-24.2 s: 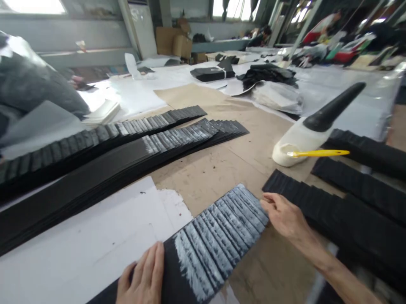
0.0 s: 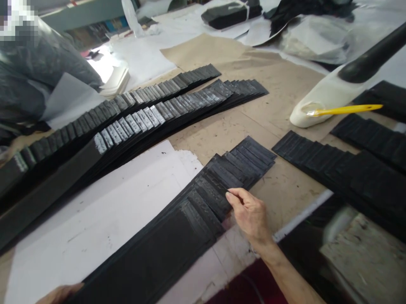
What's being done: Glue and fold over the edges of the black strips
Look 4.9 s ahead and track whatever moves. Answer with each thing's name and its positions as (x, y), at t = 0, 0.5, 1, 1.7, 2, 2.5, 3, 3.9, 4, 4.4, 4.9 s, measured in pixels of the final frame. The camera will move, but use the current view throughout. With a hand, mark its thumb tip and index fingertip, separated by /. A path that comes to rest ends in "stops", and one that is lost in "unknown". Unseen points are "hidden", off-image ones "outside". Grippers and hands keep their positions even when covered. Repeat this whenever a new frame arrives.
stack of black strips with dried glue on the ends: (181, 232) (181, 228) (187, 223) (194, 223) (196, 221) (192, 222) (192, 223) (183, 226) stops
right hand: (230, 193)/(226, 195) (228, 187)/(226, 189) (246, 199)/(244, 198) (240, 218)/(239, 213) (232, 226)/(224, 231) (208, 222)/(203, 219) unknown

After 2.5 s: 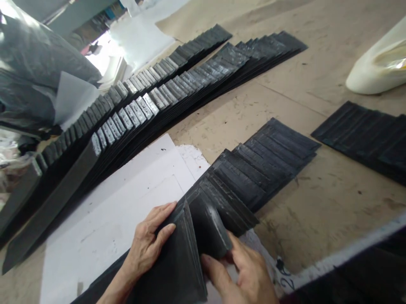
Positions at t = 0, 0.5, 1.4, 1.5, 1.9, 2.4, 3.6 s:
stack of black strips with dried glue on the ends: (190, 241) (193, 237) (182, 240) (182, 241) (180, 241) (183, 243) (183, 240)
left hand: (171, 225)/(176, 205) (173, 225)/(176, 205) (170, 223)/(175, 204) (169, 222)/(175, 204) (174, 229)/(178, 211) (187, 232)/(196, 232) (177, 246)/(197, 239)

